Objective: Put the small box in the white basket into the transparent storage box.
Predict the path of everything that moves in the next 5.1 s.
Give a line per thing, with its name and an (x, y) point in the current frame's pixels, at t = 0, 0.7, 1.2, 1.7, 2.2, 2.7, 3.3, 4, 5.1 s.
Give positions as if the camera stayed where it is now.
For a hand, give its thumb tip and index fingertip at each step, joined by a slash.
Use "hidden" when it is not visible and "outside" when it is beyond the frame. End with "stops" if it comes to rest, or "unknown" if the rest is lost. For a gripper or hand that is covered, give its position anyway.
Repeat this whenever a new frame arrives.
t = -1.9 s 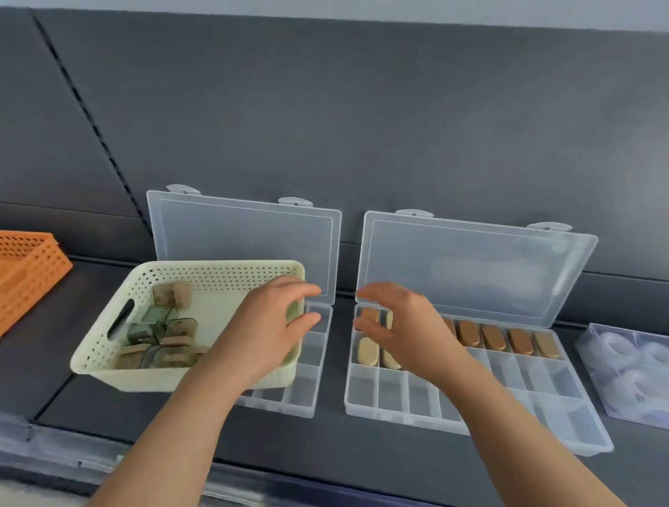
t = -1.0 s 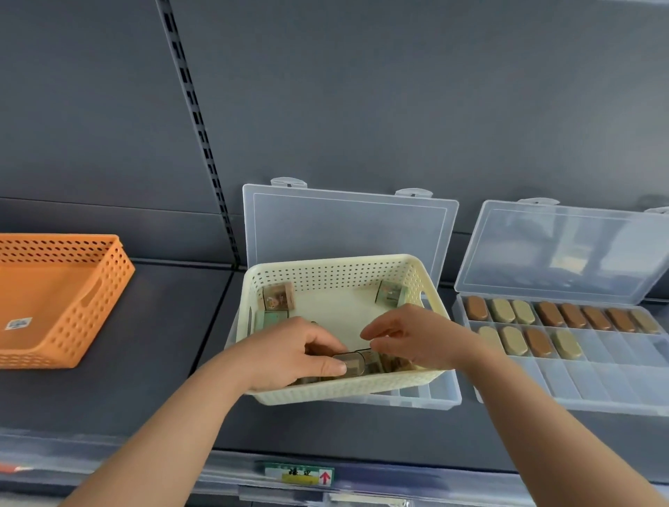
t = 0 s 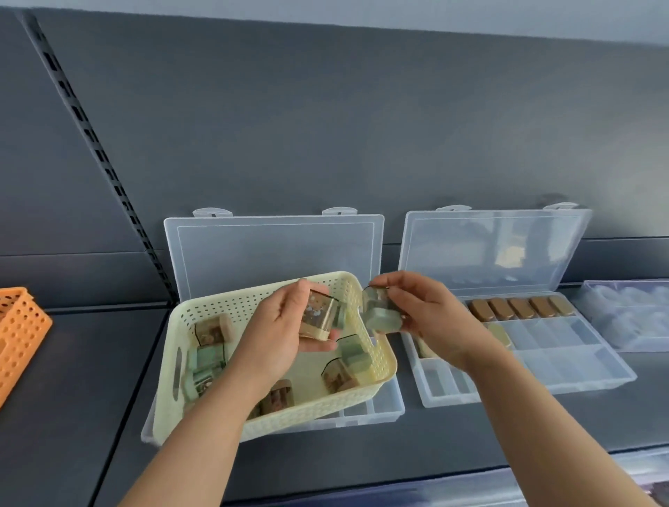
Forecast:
small tan box: (319, 316) (522, 315) (521, 332) stops
small green box: (380, 310) (593, 300) (574, 316) (544, 325) (542, 334) stops
small tan box: hidden hidden hidden hidden hidden hidden (250, 362) (258, 318) (572, 326)
small tan box: hidden hidden hidden hidden hidden hidden (279, 396) (313, 327) (618, 314)
left hand: (305, 281)/(330, 290) (546, 321)/(530, 293) (550, 342)/(525, 313) (519, 337)/(508, 312) (520, 334)/(505, 307) (404, 330)/(397, 307) (265, 366)/(256, 344) (247, 308)/(267, 283) (598, 333)/(568, 306)
right hand: (390, 289)/(370, 288) (589, 296)/(574, 287) (574, 313)/(565, 304) (554, 327)/(539, 302) (543, 335)/(534, 314) (441, 310)/(425, 285) (291, 376)/(280, 358) (318, 324)/(301, 301) (633, 322)/(627, 299)

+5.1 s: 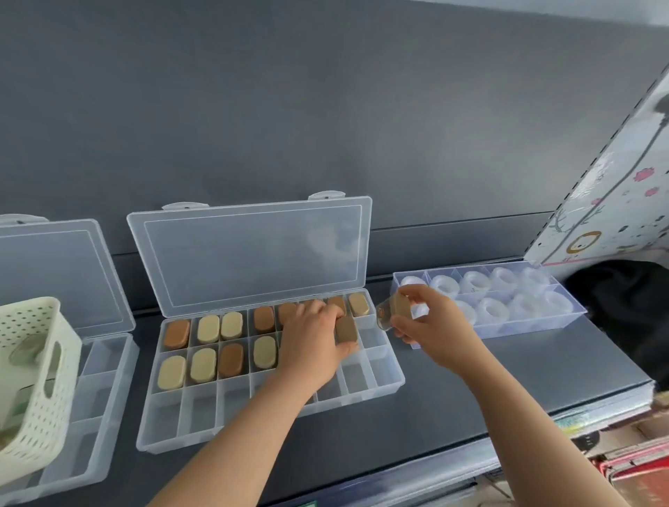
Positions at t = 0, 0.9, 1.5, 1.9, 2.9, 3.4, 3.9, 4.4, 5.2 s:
small tan box: (395, 310) (369, 330) stops
small tan box: hidden hidden hidden outside outside (147, 400) (165, 415) (143, 425) (67, 445)
small tan box: outside outside outside outside (16, 373) (206, 382) (190, 404) (186, 411) hidden
left hand: (363, 337)/(345, 307) (325, 338)/(313, 310) outside outside outside (156, 421)/(144, 365) (175, 427)/(169, 383) (148, 424)/(146, 381) (16, 422)/(42, 377)
right hand: (396, 321)/(397, 294) (350, 327)/(349, 303) outside outside (30, 349)/(18, 332) (213, 387)/(204, 361) (190, 413)/(201, 378) (180, 423)/(190, 389) (22, 374)/(25, 357)

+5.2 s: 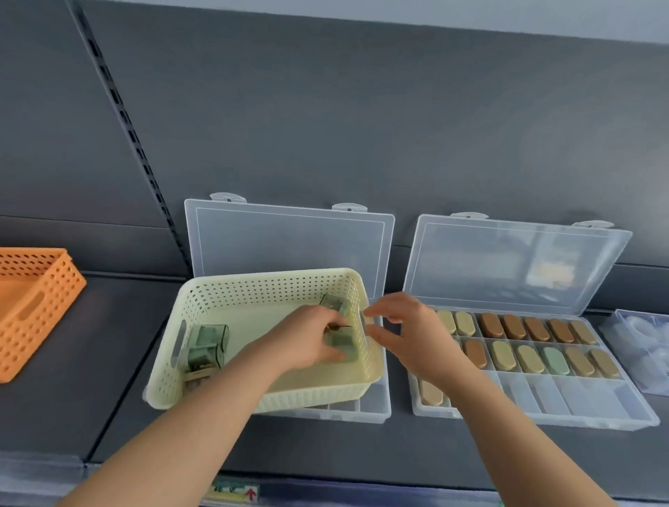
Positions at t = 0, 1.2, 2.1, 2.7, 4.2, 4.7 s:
small green box: (341, 343) (341, 290) (501, 378) (486, 388) (493, 387) (493, 387)
small green box: (334, 304) (407, 303) (557, 369) (531, 386) (523, 392) (523, 392)
small green box: (230, 379) (230, 379) (230, 379) (230, 379) (230, 379) (257, 344)
left hand: (350, 358)/(352, 329) (341, 290)/(349, 281) (525, 393)/(505, 351) (516, 400)/(486, 360) (193, 358)/(198, 331) (218, 352)/(224, 334)
right hand: (366, 324)/(360, 312) (417, 291)/(403, 283) (563, 380)/(552, 356) (532, 399)/(529, 366) (243, 374)/(224, 359) (256, 342)/(258, 332)

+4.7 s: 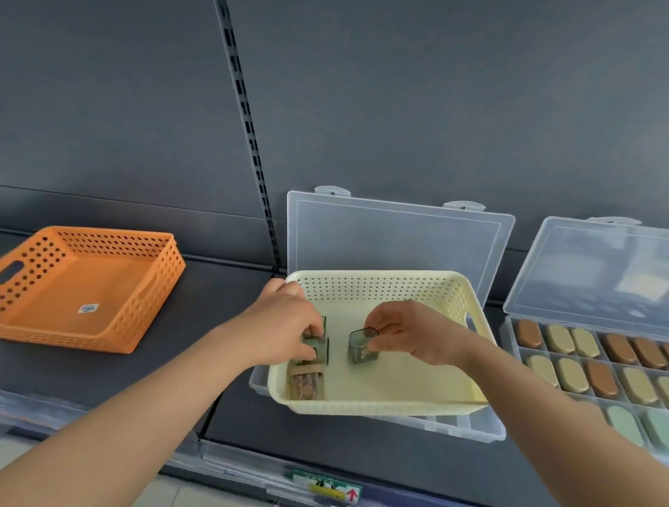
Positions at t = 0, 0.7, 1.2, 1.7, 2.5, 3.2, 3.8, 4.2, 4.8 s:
small green box: (311, 350) (541, 316) outside outside outside stops
small green box: (363, 346) (653, 352) outside outside outside hidden hidden hidden outside
small tan box: (306, 382) (306, 382) (306, 382) (306, 382) (306, 382) (306, 382) (306, 382) (320, 370) (357, 338)
small green box: (316, 327) (316, 327) hidden hidden hidden hidden (339, 330) (374, 345) (437, 317)
left hand: (324, 350)/(326, 331) (540, 325)/(557, 295) outside outside outside (402, 366)/(380, 334) (314, 367)/(324, 334) (336, 370)/(333, 351) (357, 352)/(363, 336)
right hand: (366, 345)/(364, 334) (662, 329)/(634, 334) outside outside outside (461, 350)/(440, 316) (340, 339)/(344, 332) (375, 355)/(370, 337) (430, 326)/(422, 284)

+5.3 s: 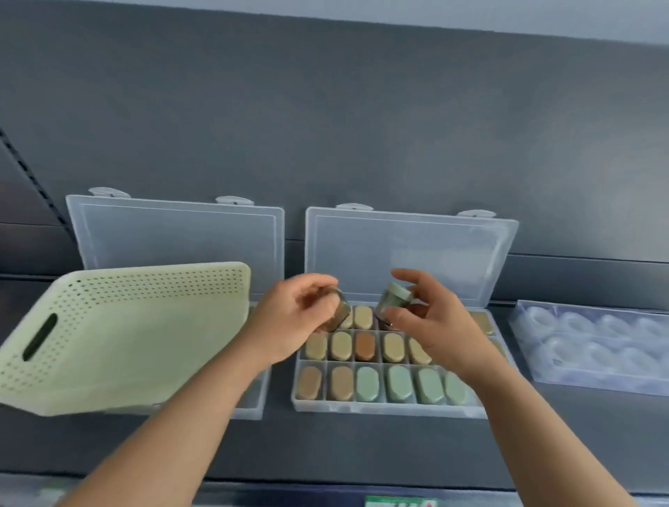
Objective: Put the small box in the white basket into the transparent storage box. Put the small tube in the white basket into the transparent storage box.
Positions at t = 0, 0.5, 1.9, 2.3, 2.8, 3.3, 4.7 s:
large cream perforated basket: (136, 335) (136, 335) (136, 335) (136, 335) (136, 335) (123, 325) outside
small tan box: (333, 308) (502, 360) (515, 395) (504, 399) (486, 406) hidden hidden
small green box: (394, 301) (570, 359) (550, 398) (515, 405) (515, 405) hidden hidden
left hand: (341, 297)/(344, 281) (483, 330)/(486, 333) (505, 396)/(492, 366) (463, 373)/(448, 344) (156, 353)/(141, 324) (11, 351)/outside outside
right hand: (386, 308)/(387, 274) (540, 352)/(525, 339) (517, 402)/(501, 361) (479, 369)/(465, 340) (238, 344)/(253, 310) (159, 334)/(183, 293) outside

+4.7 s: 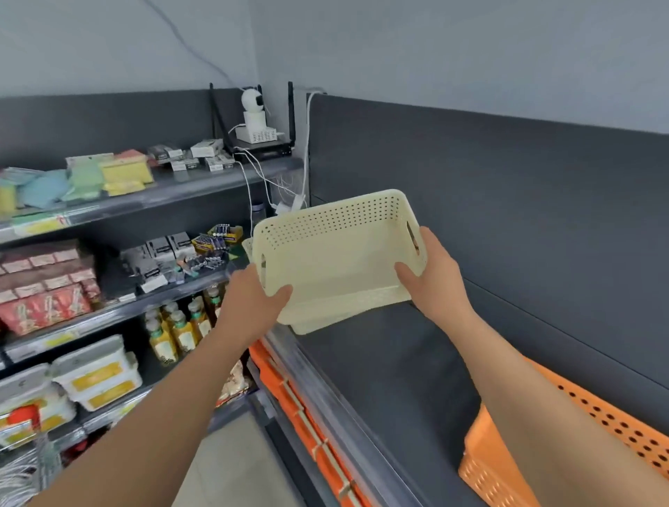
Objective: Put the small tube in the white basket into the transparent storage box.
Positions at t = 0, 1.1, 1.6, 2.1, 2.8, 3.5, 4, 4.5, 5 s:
large cream perforated basket: (337, 256) (348, 282) (347, 274) stops
white basket of small tubes: hidden (292, 249) (292, 249) (287, 249) (287, 206) outside outside outside outside
left hand: (289, 285)/(278, 271) (286, 265)/(281, 265) (255, 230)/(259, 226) (264, 238)/(272, 238) (260, 191)/(267, 185) (453, 478)/(468, 490) outside outside outside
right hand: (399, 263)/(403, 240) (359, 246)/(368, 230) (284, 233)/(298, 235) (287, 253)/(302, 252) (299, 215)/(296, 200) outside unknown

